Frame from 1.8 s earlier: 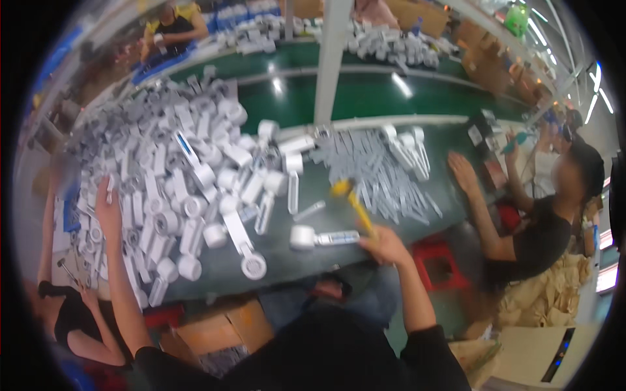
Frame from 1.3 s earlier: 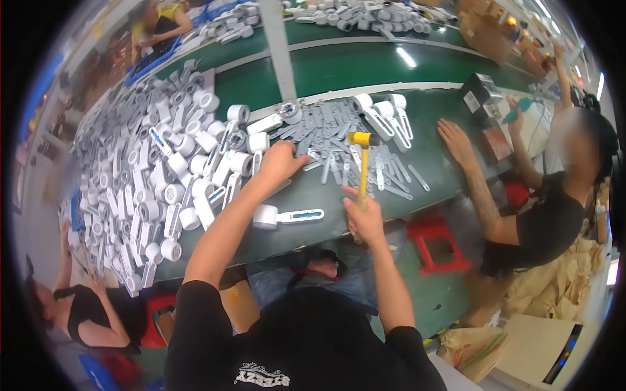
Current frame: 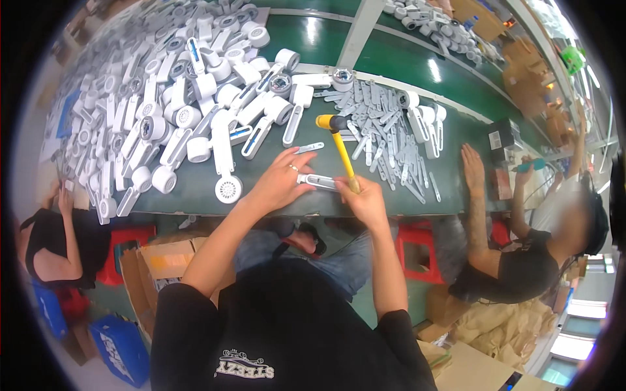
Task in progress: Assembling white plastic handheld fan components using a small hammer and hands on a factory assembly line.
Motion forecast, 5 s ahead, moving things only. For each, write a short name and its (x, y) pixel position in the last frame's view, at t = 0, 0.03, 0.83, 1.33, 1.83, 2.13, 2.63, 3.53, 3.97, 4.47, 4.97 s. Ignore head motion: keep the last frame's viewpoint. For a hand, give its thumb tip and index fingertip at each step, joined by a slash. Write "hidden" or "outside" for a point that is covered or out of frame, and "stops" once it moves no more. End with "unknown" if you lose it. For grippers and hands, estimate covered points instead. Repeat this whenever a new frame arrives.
yellow-handled mallet: (342, 152) (341, 152) (353, 152) (359, 153) (367, 206) (357, 210) (373, 206) (364, 202) (363, 204) (342, 207) (391, 184)
white handheld fan: (309, 180) (309, 180) (317, 177) (320, 175) (324, 177) (322, 178) (333, 186) (348, 180) (349, 181) (348, 181) (333, 181)
gray plastic cover strip: (322, 181) (322, 181) (328, 180) (329, 178) (335, 180) (332, 181) (340, 190) (337, 178) (338, 179) (325, 180) (322, 181)
left hand: (308, 187)/(314, 153) (308, 188)/(314, 153) (314, 184)/(327, 179) (317, 184)/(329, 179) (319, 182)/(331, 178) (315, 181)/(329, 178) (322, 186)/(337, 183) (322, 186)/(335, 177) (321, 187)/(333, 178) (322, 188)/(316, 141) (307, 195)/(314, 181)
right hand: (337, 183)/(336, 182) (337, 184)/(336, 182) (336, 180)/(334, 178) (339, 176)/(336, 176) (361, 242)/(369, 221) (358, 247)/(365, 225) (371, 241)/(373, 223) (359, 241)/(370, 218) (356, 244)/(368, 221) (343, 245)/(353, 218) (367, 212)/(379, 195)

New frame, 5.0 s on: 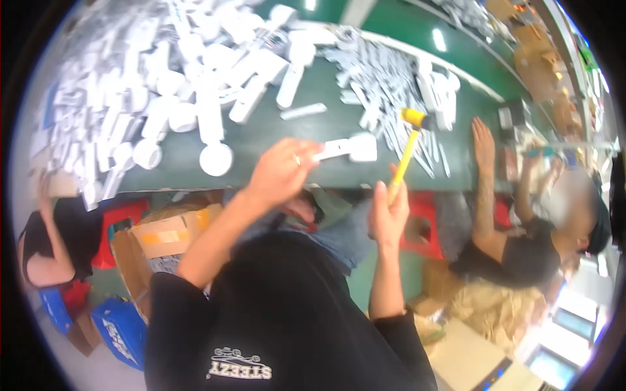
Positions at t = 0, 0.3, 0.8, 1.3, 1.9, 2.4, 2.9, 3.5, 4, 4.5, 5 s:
yellow-handled mallet: (406, 156) (373, 131) (389, 137) (413, 125) (486, 119) (398, 136) (410, 133) (398, 136) (425, 148) (420, 137) (355, 127)
white handheld fan: (342, 149) (138, 121) (68, 84) hidden hidden hidden hidden hidden hidden hidden hidden
white handheld fan: (443, 100) (443, 100) (443, 100) (443, 100) (470, 105) (344, 157) (344, 157) (344, 157) (344, 157) (344, 157) (328, 149)
gray plastic cover strip: hidden hidden hidden hidden hidden (349, 94) (368, 121) (355, 130) (362, 129) (370, 143) (341, 152)
left hand: (313, 163)/(321, 148) (138, 135)/(128, 123) (62, 96)/(59, 99) (92, 88)/(95, 96) (239, 158)/(242, 140) (347, 97)/(342, 90) (370, 126)/(362, 124) (325, 136)/(323, 133) (355, 129)/(353, 122) (350, 150)/(343, 141) (328, 157)/(336, 129)
right hand: (378, 185)/(392, 168) (361, 161)/(368, 149) (370, 163)/(375, 151) (394, 154)/(399, 156) (466, 139)/(470, 141) (378, 166)/(381, 154) (382, 157)/(381, 148) (373, 164)/(372, 157) (397, 167)/(396, 162) (375, 158)/(373, 150) (356, 159)/(357, 156)

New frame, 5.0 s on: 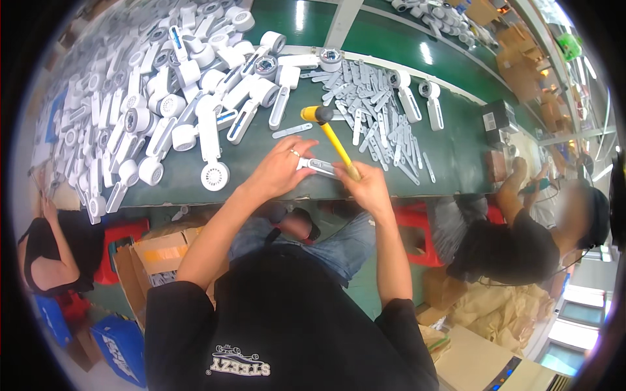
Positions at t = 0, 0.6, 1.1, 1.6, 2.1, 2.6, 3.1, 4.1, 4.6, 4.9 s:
yellow-handled mallet: (335, 142) (349, 131) (408, 147) (384, 154) (341, 147) (348, 136) (371, 185) (369, 197) (370, 180) (353, 181)
white handheld fan: (309, 164) (317, 166) (316, 165) (316, 166) (318, 170) (316, 167) (321, 165) (329, 172) (339, 155) (339, 155)
gray plastic cover strip: (322, 166) (331, 168) (364, 158) (345, 176) (327, 174) (326, 170) (331, 167) (336, 177) (327, 152) (328, 153)
left hand: (310, 172)/(316, 145) (309, 170)/(321, 167) (295, 174)/(306, 144) (308, 159)/(305, 142) (312, 174)/(320, 159) (310, 173)/(320, 167) (314, 169)/(325, 166) (314, 167)/(328, 164) (309, 166)/(324, 151) (310, 162)/(322, 154)
right hand: (337, 172)/(338, 169) (341, 167)/(342, 166) (376, 167)/(372, 164) (360, 183)/(357, 178) (337, 178)/(336, 175) (334, 172)/(333, 172) (364, 219)/(370, 199) (359, 235)/(368, 214) (364, 229)/(371, 207) (351, 228)/(362, 204)

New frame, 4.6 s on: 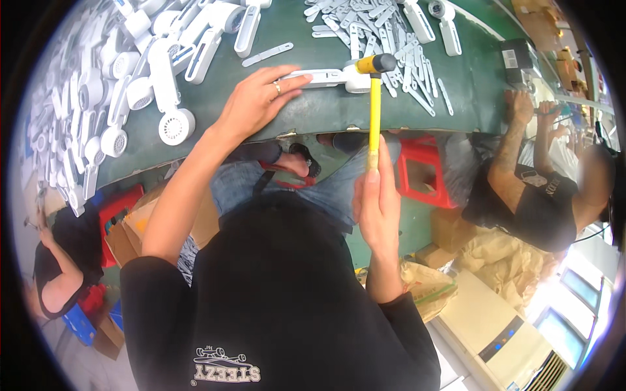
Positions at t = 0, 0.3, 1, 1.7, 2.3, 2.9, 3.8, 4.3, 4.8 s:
yellow-handled mallet: (375, 109) (352, 111) (362, 109) (498, 76) (379, 82) (397, 62) (399, 58) (402, 59) (377, 65)
white handheld fan: (331, 78) (331, 80) (337, 81) (40, 114) hidden hidden hidden hidden hidden
white handheld fan: hidden hidden (462, 52) (467, 59) (321, 102) (289, 95) stops
gray plastic cover strip: hidden hidden hidden hidden hidden hidden (310, 14) (301, 22) (346, 82)
gray plastic cover strip: (268, 54) (268, 54) (268, 54) (268, 54) (268, 54) (276, 54) (256, 62) stops
left hand: (295, 97)/(311, 76) (295, 92)/(309, 81) (297, 94)/(310, 72) (47, 133)/(43, 135) unknown
right hand: (369, 173)/(377, 143) (352, 171)/(365, 140) (361, 156)/(386, 124) (469, 92)/(479, 93) (367, 129)/(374, 117) (367, 91)/(365, 83) (365, 89)/(364, 82) (367, 88)/(364, 84) (329, 106)/(321, 101)

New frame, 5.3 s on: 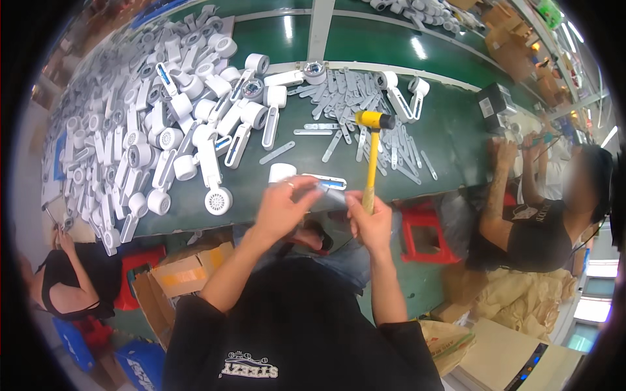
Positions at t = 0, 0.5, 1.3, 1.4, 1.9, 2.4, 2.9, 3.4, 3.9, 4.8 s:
yellow-handled mallet: (373, 158) (323, 150) (339, 149) (337, 151) (351, 151) (357, 205) (370, 211) (383, 198) (372, 197) (369, 205)
white handheld fan: (304, 180) (302, 179) (316, 179) (317, 179) (312, 179) (314, 177) (318, 179) (337, 175) stops
gray plastic cover strip: (334, 195) (315, 180) (330, 180) (330, 181) (327, 180) (327, 179) (331, 180) (325, 171) (329, 177) (328, 177)
left hand: (318, 196)/(313, 180) (307, 187)/(306, 169) (314, 187)/(322, 179) (314, 187)/(321, 179) (308, 185)/(323, 180) (309, 184)/(323, 179) (309, 185)/(322, 179) (308, 188)/(325, 182) (311, 187)/(321, 174) (316, 188)/(325, 173)
right hand: (347, 198)/(344, 197) (331, 184)/(333, 179) (333, 185)/(335, 179) (332, 186)/(335, 178) (345, 190)/(350, 178) (367, 243)/(372, 219) (364, 246)/(368, 221) (376, 242)/(382, 216) (369, 242)/(377, 218) (358, 251)/(368, 223)

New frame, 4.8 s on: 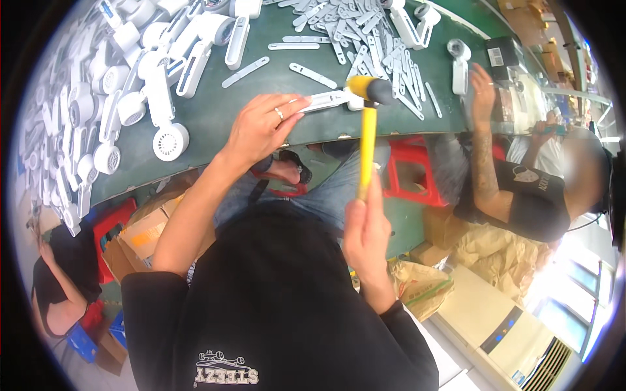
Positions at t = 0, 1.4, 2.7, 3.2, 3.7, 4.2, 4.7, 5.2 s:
yellow-handled mallet: (368, 140) (360, 59) (399, 63) (339, 77) (339, 82) (358, 67) (317, 64) (383, 77)
white handheld fan: (329, 101) (129, 118) hidden hidden hidden hidden hidden hidden
white handheld fan: hidden hidden outside outside outside (157, 11) (263, 93) (286, 108)
left hand: (299, 116)/(311, 97) (122, 159)/(105, 146) unknown
right hand: (352, 197)/(365, 163) (338, 94)/(341, 86) (373, 95)/(376, 95) (330, 109)/(334, 106) (324, 112)/(326, 112) (335, 104)/(335, 106) (299, 124)/(307, 102) (349, 110)/(349, 102)

